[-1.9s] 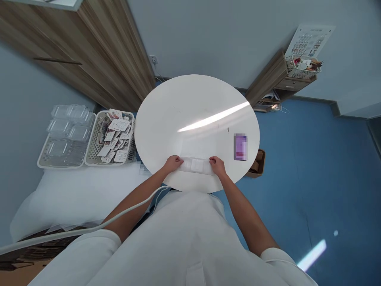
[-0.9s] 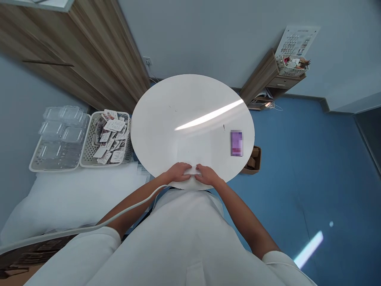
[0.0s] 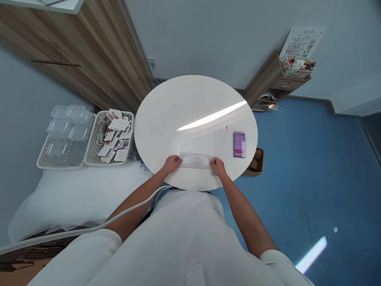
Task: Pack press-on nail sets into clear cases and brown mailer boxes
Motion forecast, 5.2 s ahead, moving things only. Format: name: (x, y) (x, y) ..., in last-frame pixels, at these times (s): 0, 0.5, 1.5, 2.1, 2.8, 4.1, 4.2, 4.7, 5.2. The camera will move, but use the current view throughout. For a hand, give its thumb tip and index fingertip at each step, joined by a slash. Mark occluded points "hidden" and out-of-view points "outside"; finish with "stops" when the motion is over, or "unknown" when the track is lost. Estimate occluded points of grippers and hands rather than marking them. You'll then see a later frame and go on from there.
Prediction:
left hand: (182, 161)/(180, 163) (192, 171)/(195, 159) (188, 167)/(187, 166) (180, 161)/(178, 154) (197, 179)/(201, 164) (185, 168)/(174, 163) (184, 165)/(172, 161) (184, 167)/(183, 169) (197, 168)/(197, 169)
right hand: (211, 162)/(211, 164) (201, 171)/(200, 160) (200, 164)/(200, 162) (210, 160)/(215, 153) (209, 159)/(211, 160) (200, 170)/(198, 158) stops

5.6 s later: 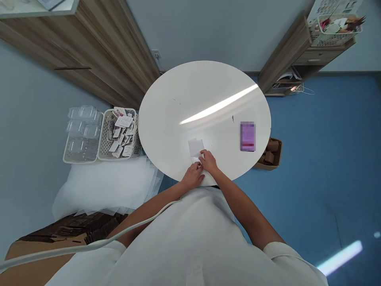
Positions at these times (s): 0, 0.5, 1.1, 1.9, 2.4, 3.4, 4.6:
nail case in white foam wrap: (196, 152) (198, 154) (197, 154) (196, 155) (198, 153) (199, 153) (167, 146)
left hand: (203, 176)/(205, 169) (200, 165)/(200, 155) (197, 170)/(198, 155) (194, 163)/(195, 162) (193, 158)/(191, 151) (195, 160)/(192, 154) (165, 155)/(161, 149)
right hand: (201, 158)/(200, 154) (204, 163)/(201, 155) (202, 165)/(197, 153) (201, 161)/(198, 156) (205, 159)/(203, 150) (206, 169)/(205, 156) (169, 158)/(172, 147)

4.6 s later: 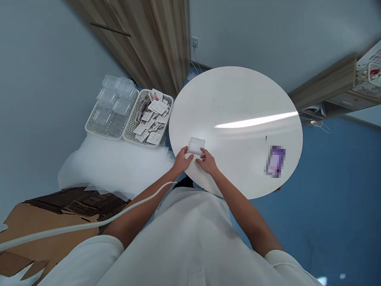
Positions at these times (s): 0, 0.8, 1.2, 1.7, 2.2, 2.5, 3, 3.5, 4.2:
nail case in white foam wrap: (196, 146) (181, 129) stops
brown cardboard mailer box: (42, 242) (42, 242) (42, 242) (42, 242) (42, 242) (42, 242) (57, 240) (65, 231) (57, 237)
left hand: (192, 155)/(188, 146) (179, 142)/(174, 131) (180, 144)/(172, 133) (181, 165)/(177, 157) (167, 196)/(164, 188) (132, 235)/(131, 222) (72, 276)/(71, 262) (75, 262)/(74, 254) (74, 261)/(84, 252)
right hand: (197, 160)/(201, 148) (181, 144)/(186, 131) (184, 146)/(190, 133) (201, 167)/(201, 156) (187, 186)/(183, 180) (157, 204)/(156, 196) (90, 229)/(77, 219) (85, 213)/(83, 207) (50, 228)/(58, 215)

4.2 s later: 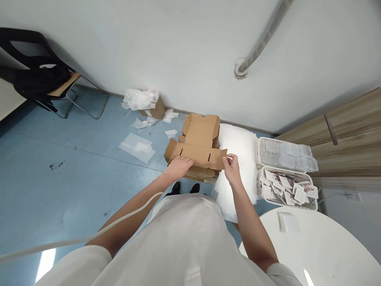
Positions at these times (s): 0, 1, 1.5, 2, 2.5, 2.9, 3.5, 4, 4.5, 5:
brown cardboard mailer box: (198, 145) (197, 147) (198, 157) (205, 182) (206, 183) (199, 184) (233, 198) outside outside outside
left hand: (190, 165)/(191, 167) (185, 172)/(188, 173) (179, 174)/(179, 152) (193, 187)/(192, 163) (187, 194)/(181, 174) (186, 193)/(187, 180) (208, 216)/(219, 190) (275, 273)/(280, 242) (268, 274)/(271, 254) (269, 262)/(275, 250)
right hand: (224, 158)/(227, 156) (204, 183)/(216, 162) (218, 188)/(226, 175) (243, 226)/(247, 211) (241, 221)/(242, 209) (230, 212)/(239, 202) (269, 271)/(282, 256) outside outside outside

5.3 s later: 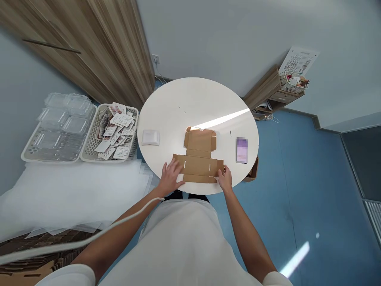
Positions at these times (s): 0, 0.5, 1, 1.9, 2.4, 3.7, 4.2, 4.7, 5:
brown cardboard mailer box: (199, 157) (198, 155) (199, 155) (193, 161) (191, 159) (193, 161) stops
left hand: (183, 180)/(183, 167) (186, 178)/(192, 172) (188, 173)/(193, 162) (177, 179)/(172, 159) (174, 173)/(172, 165) (176, 171)/(176, 169) (184, 182)/(181, 158) stops
right hand: (220, 170)/(223, 165) (216, 143)/(216, 141) (216, 146)/(215, 151) (199, 184)/(201, 161) unknown

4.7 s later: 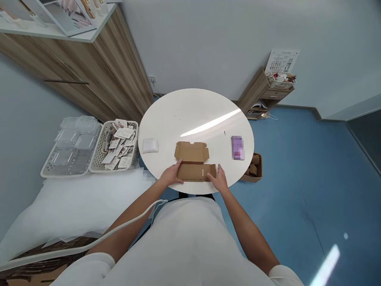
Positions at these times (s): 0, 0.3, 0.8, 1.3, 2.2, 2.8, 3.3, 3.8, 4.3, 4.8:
nail case in white foam wrap: (150, 145) (150, 145) (150, 145) (150, 145) (150, 145) (150, 145) (150, 145) (150, 145) (152, 146) (171, 152)
brown cardboard mailer box: (192, 162) (192, 162) (192, 163) (193, 162) (196, 157) (196, 152) stops
left hand: (183, 184)/(182, 161) (185, 185)/(182, 162) (187, 189)/(183, 164) (188, 189)/(183, 163) (191, 181)/(181, 158) unknown
right hand: (207, 174)/(216, 164) (210, 170)/(209, 167) (203, 171)/(204, 171) (206, 172)/(207, 172) (207, 167)/(210, 165) (216, 169)/(219, 164) (190, 171)/(189, 166) (156, 153)/(161, 149) (154, 146)/(158, 143) (176, 153)/(179, 149)

